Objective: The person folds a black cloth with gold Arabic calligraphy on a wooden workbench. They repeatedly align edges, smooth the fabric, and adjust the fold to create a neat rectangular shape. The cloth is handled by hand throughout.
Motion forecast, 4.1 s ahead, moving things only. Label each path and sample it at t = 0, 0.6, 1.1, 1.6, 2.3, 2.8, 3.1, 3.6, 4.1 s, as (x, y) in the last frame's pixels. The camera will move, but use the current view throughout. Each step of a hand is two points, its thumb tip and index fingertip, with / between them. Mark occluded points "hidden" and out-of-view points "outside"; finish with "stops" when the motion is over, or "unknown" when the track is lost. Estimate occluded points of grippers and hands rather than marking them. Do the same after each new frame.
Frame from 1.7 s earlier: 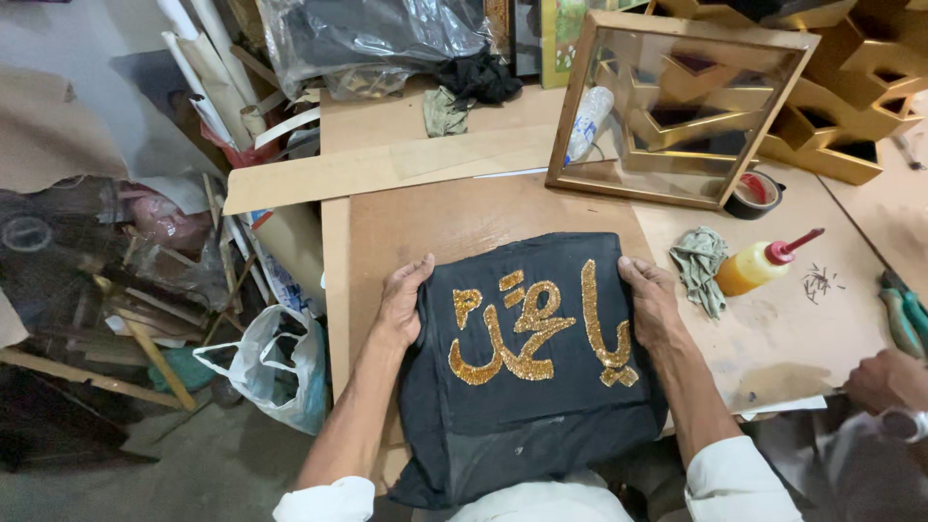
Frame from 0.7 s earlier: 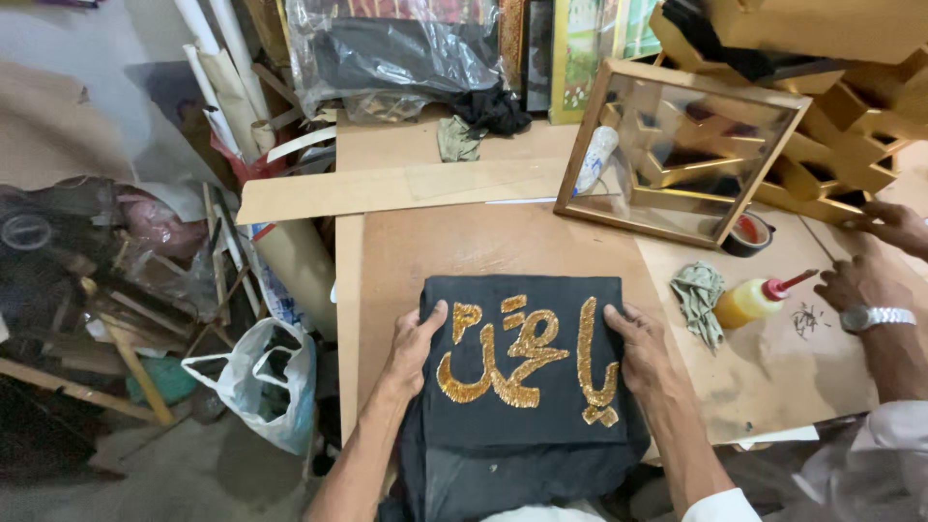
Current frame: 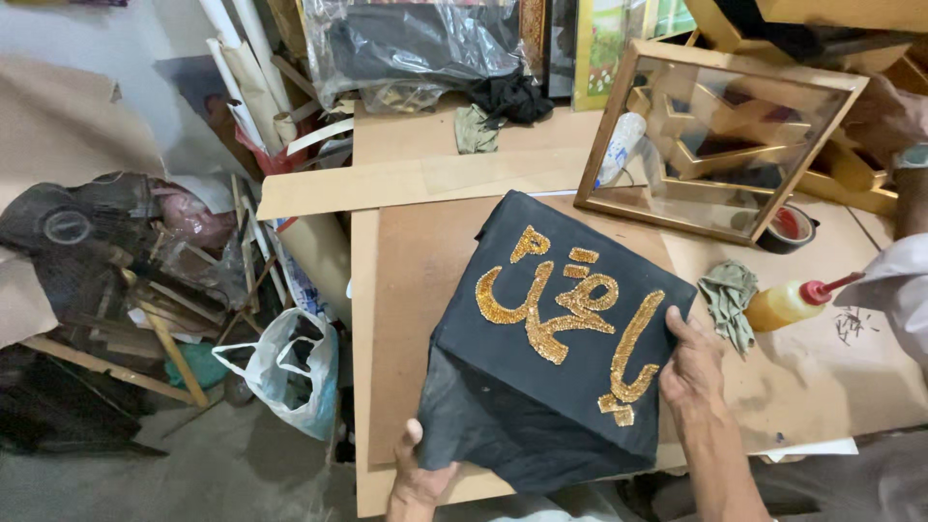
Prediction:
black cloth with gold Arabic calligraphy: (557, 342) (544, 347) (543, 354) (550, 306) (523, 414) (527, 404) (529, 398) (535, 397) (521, 397)
left hand: (420, 425)/(457, 384) (452, 363)/(456, 354) (365, 377)/(318, 374) (499, 329)/(487, 321) (562, 367)/(588, 341) (628, 307)/(618, 329) (618, 335)/(618, 330) (611, 343)/(602, 330) (599, 329)/(610, 320)
right hand: (670, 305)/(660, 291) (672, 327)/(667, 311) (667, 325)/(662, 307) (652, 334)/(636, 312) (609, 344)/(589, 307) (638, 317)/(630, 317) (637, 335)/(611, 308) (637, 341)/(626, 320) (655, 361)/(634, 327)

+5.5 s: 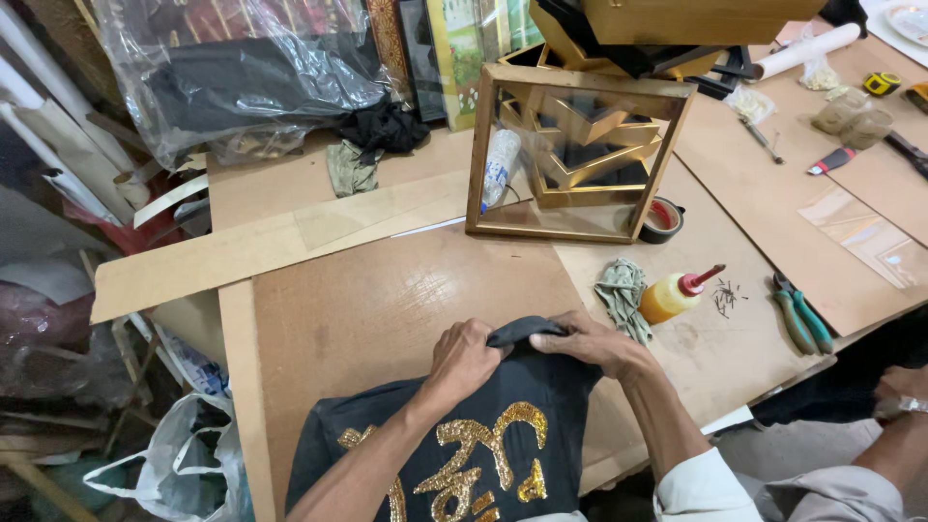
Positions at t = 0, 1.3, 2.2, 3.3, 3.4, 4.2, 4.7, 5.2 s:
left hand: (509, 344)/(495, 349) (495, 366)/(484, 372) (474, 356)/(471, 363) (462, 364)/(455, 371) (448, 365)/(446, 376) (441, 375)/(439, 361) (401, 393)/(400, 398) (387, 369)/(385, 385)
right hand: (536, 345)/(529, 339) (516, 369)/(502, 354) (490, 354)/(489, 358) (450, 378)/(462, 362) (453, 378)/(463, 378) (426, 309)/(435, 292) (405, 390)/(420, 396) (404, 376)/(424, 386)

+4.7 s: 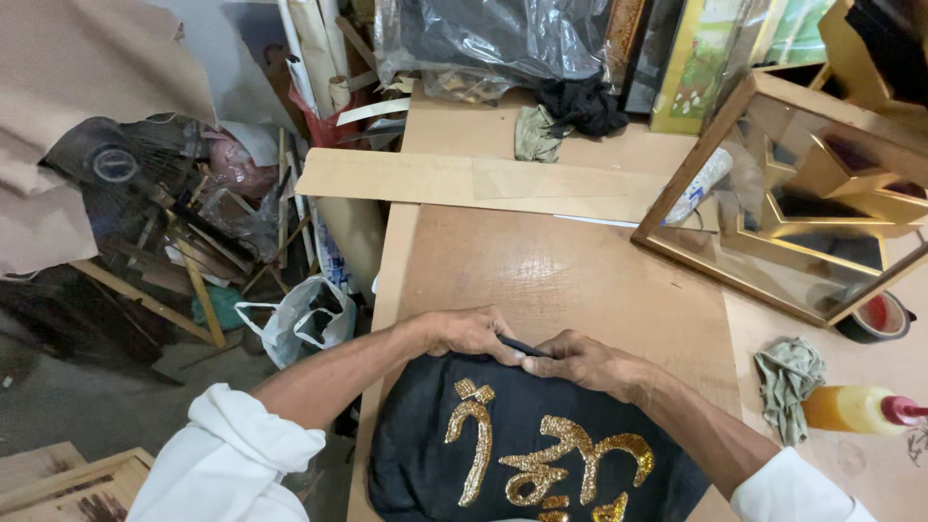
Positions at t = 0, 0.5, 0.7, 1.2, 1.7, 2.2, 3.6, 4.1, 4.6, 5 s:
black cloth with gold Arabic calligraphy: (539, 447) (535, 443) (533, 441) (530, 450) (531, 446) (539, 414) (542, 429) stops
left hand: (520, 369)/(514, 372) (510, 340)/(498, 352) (497, 360)/(493, 363) (469, 339)/(462, 328) (543, 374)/(535, 371) (510, 348)/(502, 357) (489, 381)/(481, 395) stops
right hand: (525, 368)/(531, 379) (522, 353)/(534, 371) (522, 352)/(532, 369) (547, 347)/(550, 350) (727, 326)/(722, 314) (677, 346)/(643, 357) (623, 329)/(615, 335) (607, 340)/(600, 343) (607, 329)/(600, 338) (600, 327)/(592, 333)

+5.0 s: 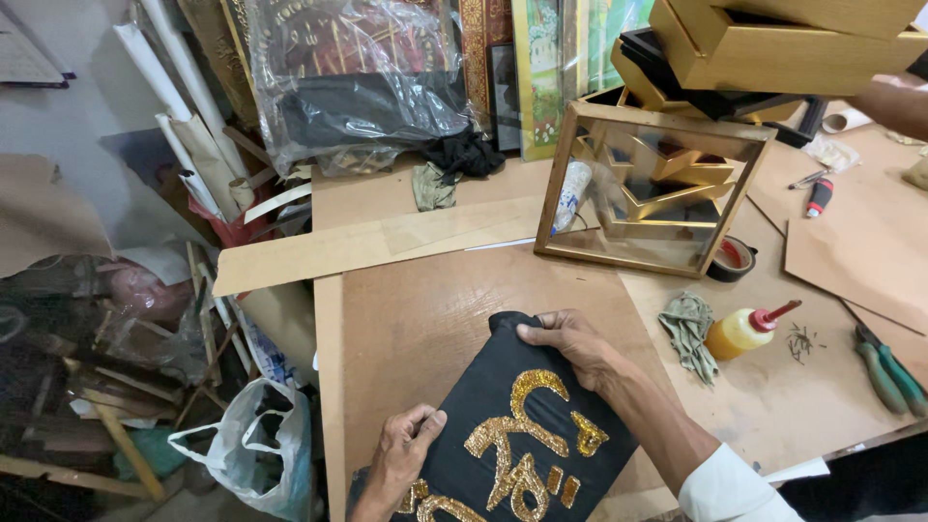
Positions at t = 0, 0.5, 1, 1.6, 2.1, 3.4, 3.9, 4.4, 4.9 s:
right hand: (521, 331)/(517, 339) (542, 332)/(538, 355) (556, 343)/(554, 353) (572, 367)/(564, 374) (583, 385)/(575, 391) (611, 396)/(606, 402) (608, 395)/(600, 403) (598, 391)/(590, 401) (617, 405)/(612, 414)

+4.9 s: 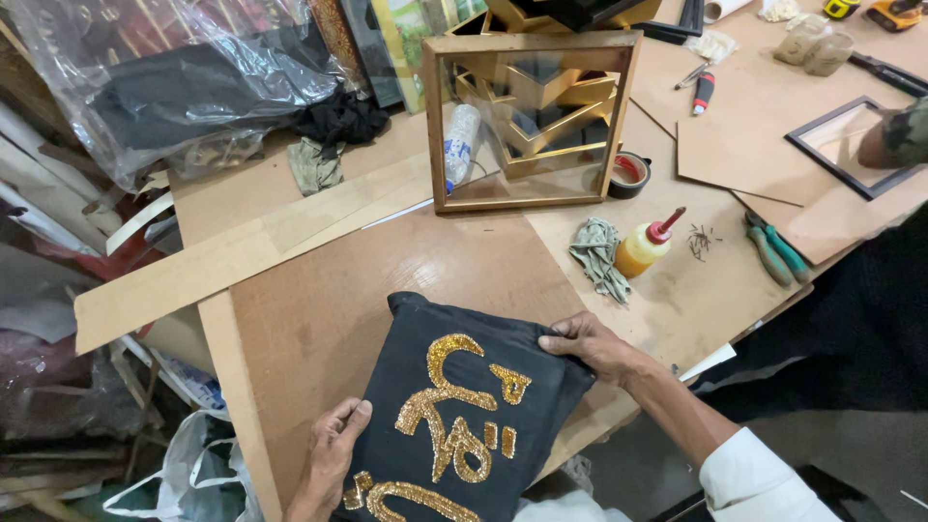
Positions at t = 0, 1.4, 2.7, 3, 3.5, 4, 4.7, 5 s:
black cloth with gold Arabic calligraphy: (438, 423) (429, 394) (479, 411) (460, 424) (456, 419) (458, 416) stops
left hand: (367, 404)/(366, 425) (390, 320)/(382, 305) (495, 324)/(481, 310) (494, 341)/(467, 330) (474, 320)/(469, 304) (463, 313)/(470, 301) (469, 317)/(470, 319) (464, 316)/(465, 318)
right hand: (541, 345)/(539, 354) (543, 390)/(541, 373) (546, 326)/(522, 293) (502, 327)/(479, 285) (499, 320)/(507, 295) (502, 314)/(510, 299) (516, 318)/(497, 296) (524, 314)/(502, 291)

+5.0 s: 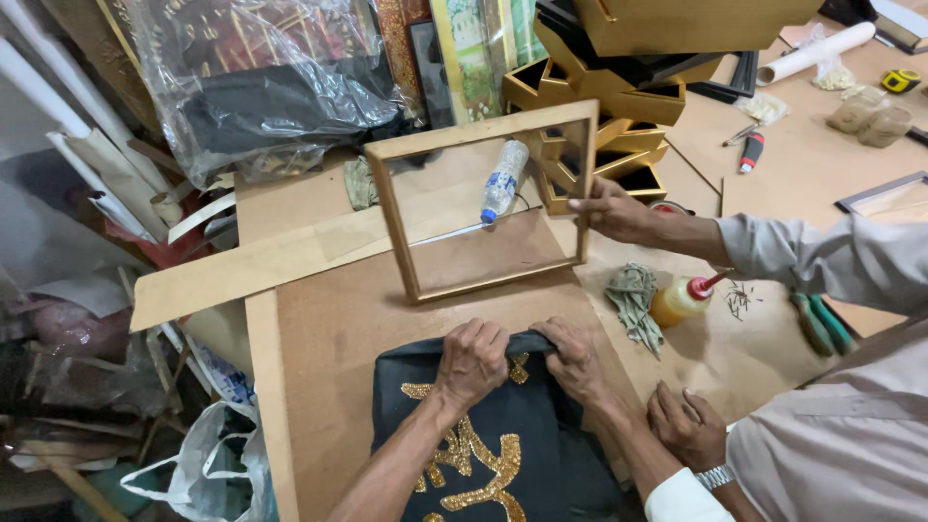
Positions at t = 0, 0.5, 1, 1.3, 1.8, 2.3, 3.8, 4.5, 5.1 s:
left hand: (494, 346)/(495, 348) (506, 338)/(488, 345) (514, 346)/(505, 344) (519, 352)/(532, 322) (510, 348)/(512, 338) (482, 357)/(473, 346) (485, 352)/(478, 348) (446, 365)/(432, 347) (432, 355)/(439, 347)
right hand: (553, 352)/(534, 327) (530, 334)/(529, 334) (517, 338)/(532, 340) (527, 324)/(552, 315) (490, 359)/(483, 340) (489, 357)/(482, 357) (479, 295)/(487, 273) (461, 362)/(462, 337) (465, 352)/(461, 349)

